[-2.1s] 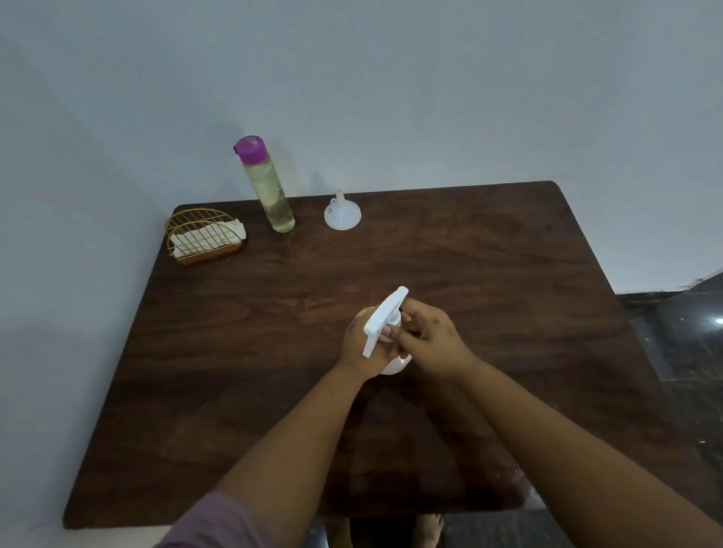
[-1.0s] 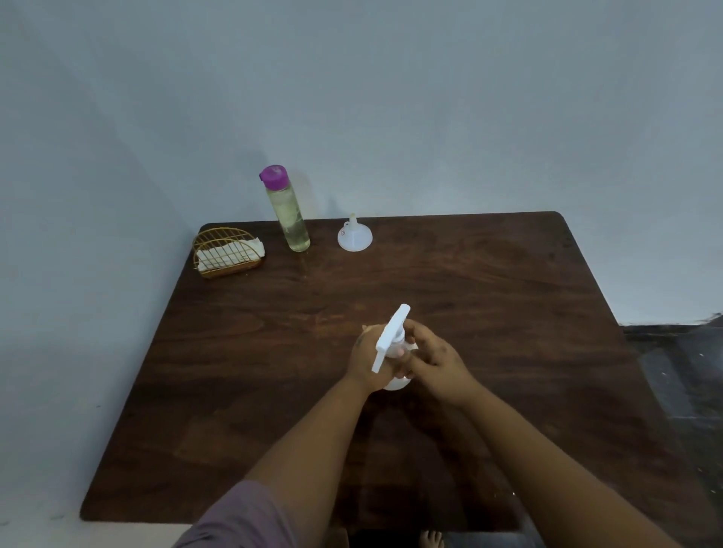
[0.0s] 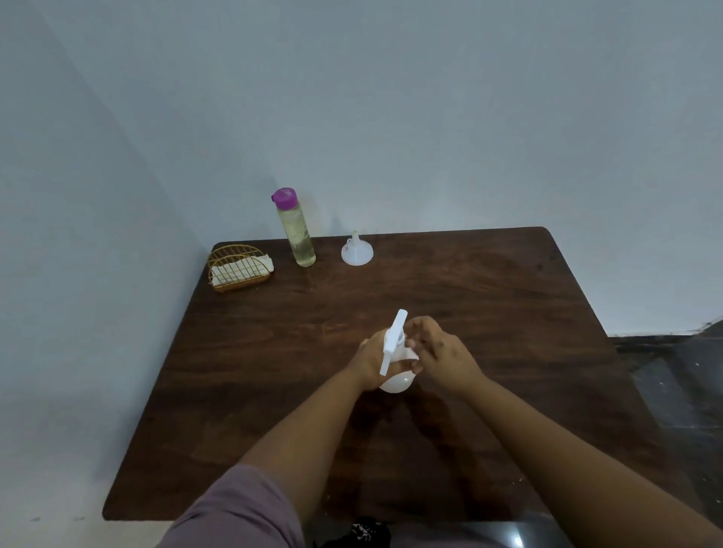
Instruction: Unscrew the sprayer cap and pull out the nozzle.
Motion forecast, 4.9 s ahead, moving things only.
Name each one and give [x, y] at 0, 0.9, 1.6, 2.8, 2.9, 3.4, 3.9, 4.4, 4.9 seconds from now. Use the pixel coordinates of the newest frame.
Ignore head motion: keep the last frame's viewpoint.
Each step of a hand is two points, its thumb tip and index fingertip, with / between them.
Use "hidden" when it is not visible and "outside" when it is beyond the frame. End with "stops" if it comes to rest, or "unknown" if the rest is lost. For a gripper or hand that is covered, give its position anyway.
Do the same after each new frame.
white trigger sprayer head with tube: [394, 337] [400, 334] [396, 330] [393, 330] [392, 330] [395, 329] [391, 325] [436, 287] [502, 306]
left hand: [414, 367]/[402, 342] [406, 370]/[393, 331] [403, 367]/[387, 331] [406, 366]/[392, 330] [407, 368]/[395, 332] [403, 366]/[387, 328] [404, 368]/[392, 337] [402, 366]/[388, 328] [402, 365]/[388, 331]
right hand: [410, 344]/[408, 330] [389, 346]/[404, 333] [389, 351]/[386, 331] [380, 358]/[392, 322] [374, 349]/[392, 330] [385, 348]/[390, 310] [383, 338]/[384, 318] [413, 293]/[420, 277] [469, 292]/[472, 281]

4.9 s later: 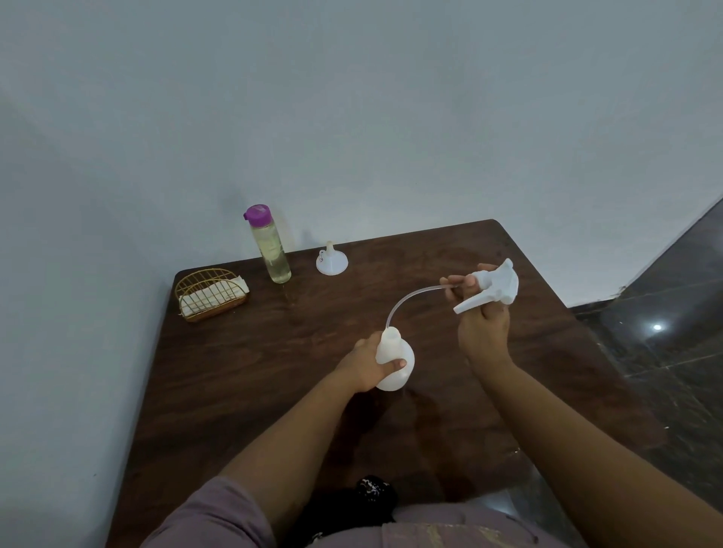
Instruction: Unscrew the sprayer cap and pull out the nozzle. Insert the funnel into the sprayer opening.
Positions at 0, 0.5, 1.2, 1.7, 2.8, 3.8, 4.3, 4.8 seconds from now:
white trigger sprayer head with tube: [497, 285] [520, 281] [574, 275] [525, 353] [502, 394] [492, 393] stops
left hand: [405, 360]/[383, 331] [400, 352]/[377, 323] [400, 331]/[365, 308] [516, 312]/[526, 325] [494, 397]/[485, 377] [480, 382]/[466, 370] [443, 382]/[432, 367] [373, 370]/[363, 362]
right hand: [466, 277]/[467, 267] [492, 272]/[497, 261] [543, 270]/[547, 252] [531, 347]/[520, 325] [515, 387]/[509, 366] [504, 383]/[500, 353] [463, 386]/[459, 347] [415, 358]/[420, 327]

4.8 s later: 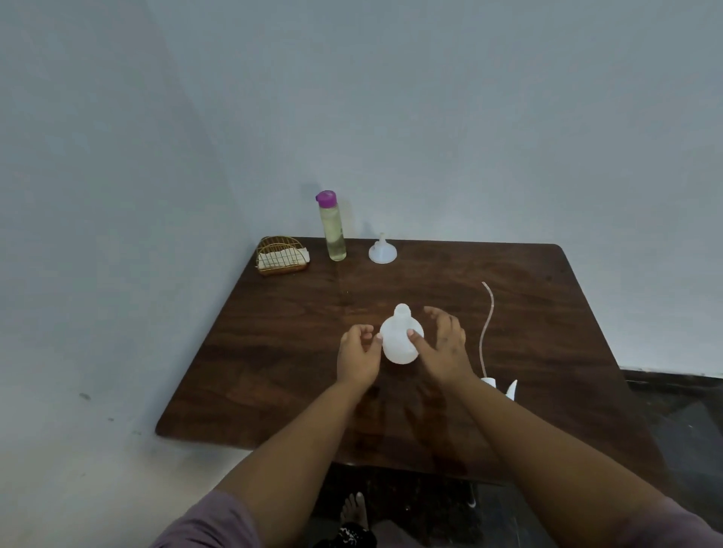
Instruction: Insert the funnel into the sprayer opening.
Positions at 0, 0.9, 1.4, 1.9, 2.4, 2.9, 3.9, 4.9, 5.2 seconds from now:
white plastic funnel: [382, 251] [382, 251] [383, 249] [376, 245] [388, 254] [409, 278] [406, 286] [400, 299] [399, 300]
left hand: [376, 334]/[371, 327] [355, 260]/[353, 256] [373, 247]/[371, 248] [369, 247]/[369, 238] [376, 244]/[377, 255] [391, 270]/[396, 270] [385, 275]/[392, 280] [385, 289]/[387, 292] [382, 288]/[374, 283]
right hand: [411, 331]/[426, 310] [404, 260]/[405, 254] [392, 253]/[396, 242] [383, 243]/[389, 237] [390, 270]/[393, 237] [419, 266]/[421, 268] [418, 280]/[418, 284] [411, 287]/[415, 285] [409, 283]/[418, 276]

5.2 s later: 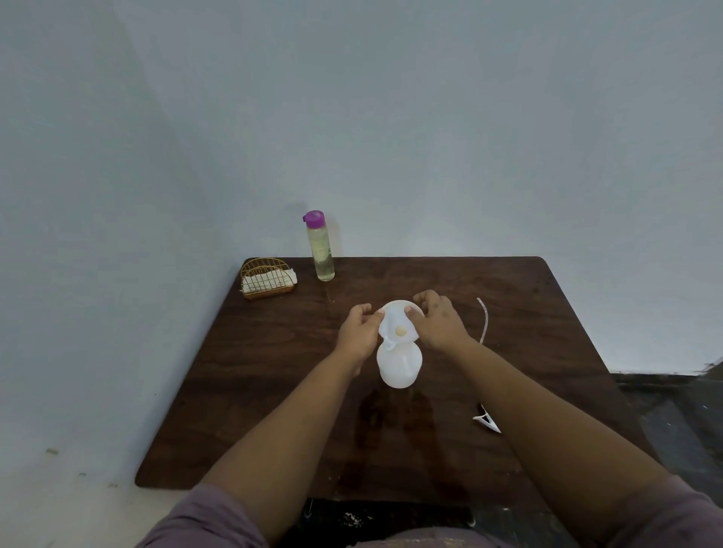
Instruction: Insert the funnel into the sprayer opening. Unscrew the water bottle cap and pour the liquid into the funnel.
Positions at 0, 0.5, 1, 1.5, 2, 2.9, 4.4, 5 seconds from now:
clear water bottle: [321, 253] [321, 253] [321, 253] [319, 255] [319, 257] [323, 366] [328, 365] [330, 365]
purple bottle cap: [314, 219] [314, 219] [314, 219] [310, 218] [311, 225] [301, 323] [300, 317] [295, 322]
left hand: [381, 310]/[370, 305] [350, 285]/[327, 272] [312, 270]/[287, 247] [302, 238]/[284, 216] [305, 262]/[288, 247] [322, 343]/[321, 332] [325, 361]/[331, 340] [322, 362]/[327, 343]
right hand: [408, 305]/[416, 297] [404, 289]/[409, 269] [347, 238]/[355, 213] [300, 228]/[309, 198] [304, 233]/[304, 218] [277, 324]/[308, 310] [280, 322]/[307, 309] [296, 328]/[271, 306]

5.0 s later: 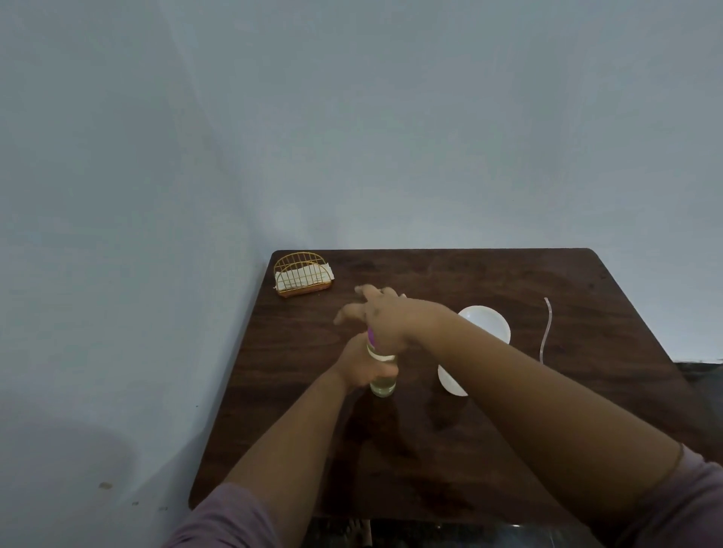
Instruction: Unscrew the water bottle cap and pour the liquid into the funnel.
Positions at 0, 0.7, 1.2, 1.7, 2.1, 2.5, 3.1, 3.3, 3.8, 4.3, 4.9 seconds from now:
clear water bottle: [383, 371] [382, 373] [383, 362] [379, 364] [379, 362] [380, 362] [475, 429] [511, 443] [556, 421] [570, 348] [542, 324]
purple bottle cap: [374, 336] [399, 309] [418, 288] [549, 415] [532, 430] stops
left hand: [389, 373]/[391, 352] [391, 371]/[395, 349] [392, 376]/[395, 353] [400, 371]/[383, 348] [400, 372]/[384, 349] [402, 372]/[384, 347] [497, 457]/[485, 412] [526, 471]/[528, 420] [577, 442]/[533, 361] [538, 339]/[518, 279] [502, 375]/[464, 301]
right hand: [374, 342]/[340, 316] [388, 348]/[362, 328] [410, 308]/[412, 272] [526, 426]/[549, 408] [517, 440]/[538, 421] [505, 428]/[540, 409] [464, 462]/[482, 391] [496, 461]/[514, 387] [541, 431]/[549, 374] [536, 347]/[564, 302] [520, 340]/[526, 307]

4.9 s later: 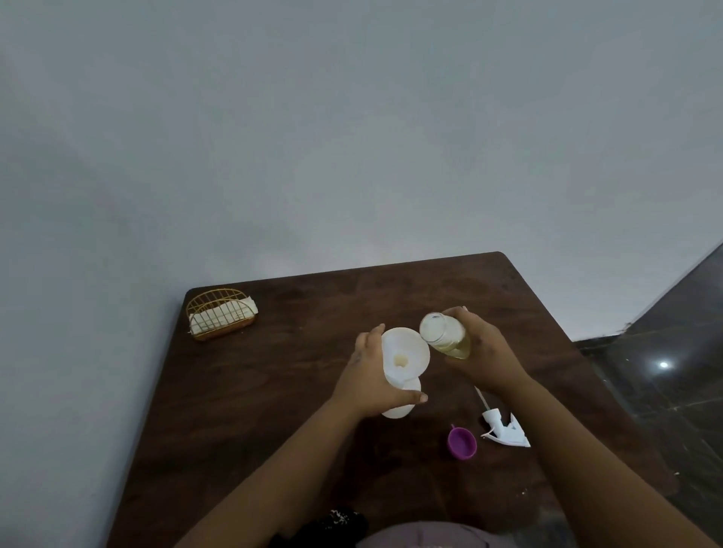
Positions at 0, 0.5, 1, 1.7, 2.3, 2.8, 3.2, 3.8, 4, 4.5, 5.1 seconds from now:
left hand: [425, 395]/[384, 324] [420, 379]/[390, 328] stops
right hand: [438, 356]/[439, 324] [425, 352]/[426, 319] [423, 349]/[423, 316] [423, 353]/[424, 318] [426, 354]/[427, 320] stops

